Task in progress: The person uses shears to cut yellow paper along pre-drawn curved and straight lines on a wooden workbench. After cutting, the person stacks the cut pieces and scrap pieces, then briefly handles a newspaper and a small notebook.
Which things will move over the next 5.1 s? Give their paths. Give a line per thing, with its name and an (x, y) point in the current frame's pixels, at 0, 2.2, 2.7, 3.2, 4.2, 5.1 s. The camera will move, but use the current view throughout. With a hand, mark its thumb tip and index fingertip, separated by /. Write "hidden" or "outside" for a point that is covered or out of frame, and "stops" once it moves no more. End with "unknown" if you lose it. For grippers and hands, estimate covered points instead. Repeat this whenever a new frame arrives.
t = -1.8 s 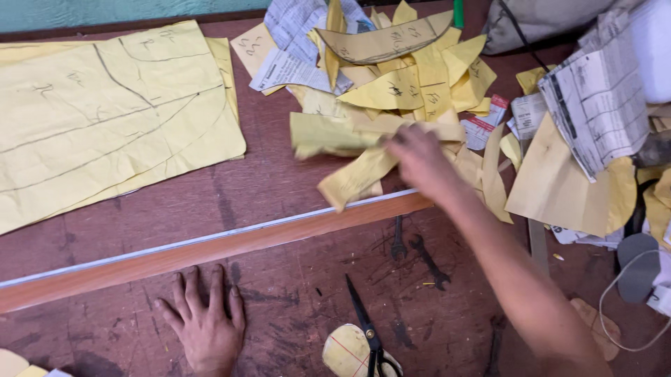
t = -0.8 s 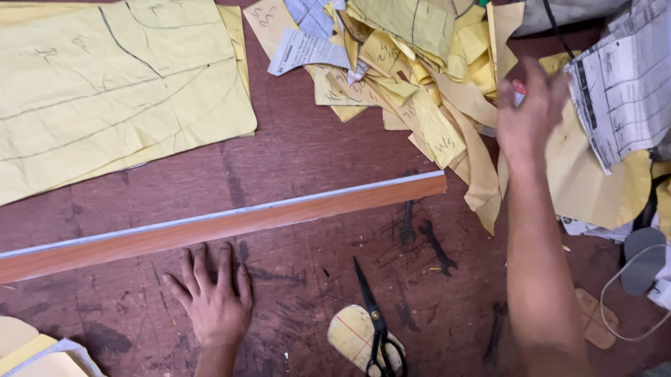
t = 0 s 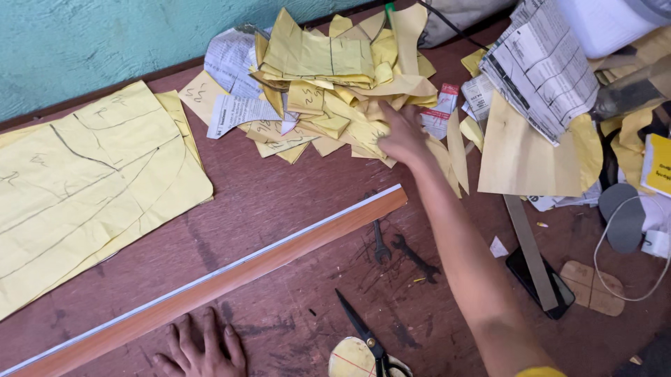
pile of yellow paper scraps: (351, 105) (348, 111) (317, 118) stops
red and white paper scrap: (440, 110) (327, 77) (299, 85) stops
tan paper sheet: (527, 155) (527, 155) (553, 174) (563, 152) outside outside
right hand: (385, 140)/(387, 105) (343, 81)/(356, 59) (481, 152)/(508, 132) (560, 164)/(564, 149) outside outside

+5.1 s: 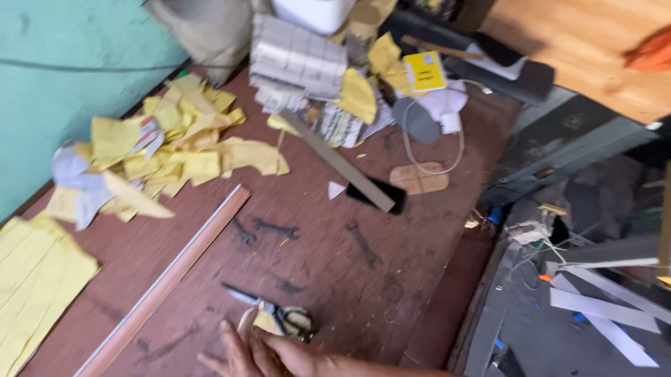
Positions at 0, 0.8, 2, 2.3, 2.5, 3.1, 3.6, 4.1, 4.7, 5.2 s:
folded newspaper: (297, 61) (297, 61) (297, 61) (297, 61) (297, 61) (323, 48) (335, 49) (330, 79) (328, 93) (330, 79)
silver wrench: hidden hidden (348, 110) (345, 96) (358, 78) (426, 97) (425, 67) (360, 41) (346, 50) (351, 40)
left hand: (255, 333)/(233, 331) outside/(242, 367) (367, 270)/(361, 262) (361, 242)/(353, 231) (344, 180)/(338, 169) (312, 97)/(317, 84) (319, 105)/(324, 100) (335, 142)/(333, 135) (332, 139)/(322, 119) (379, 145)/(358, 118)

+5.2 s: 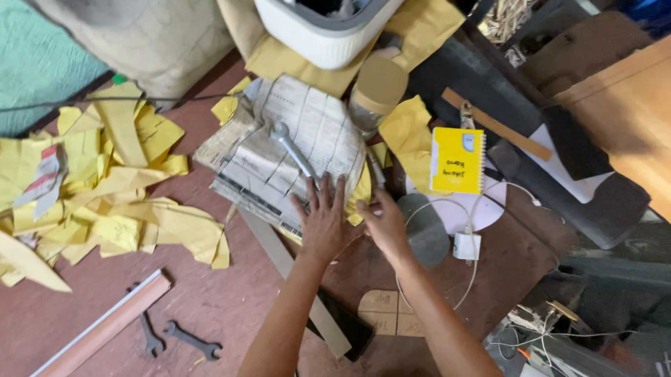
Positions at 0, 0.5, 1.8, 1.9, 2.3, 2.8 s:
folded newspaper: (285, 152) (256, 150) (280, 156) (281, 154) (267, 154) (305, 156)
small black ring-shaped roll: hidden hidden hidden (329, 181) (329, 181) (371, 186)
left hand: (362, 227)/(340, 179) (300, 183)/(263, 156) (287, 195)/(270, 180) (287, 193)/(272, 179) (287, 196)/(268, 181) (333, 198)/(318, 175)
right hand: (360, 204)/(370, 189) (293, 228)/(290, 211) (327, 204)/(341, 193) (317, 207)/(321, 200) (301, 221)/(306, 190) (364, 201)/(381, 179)

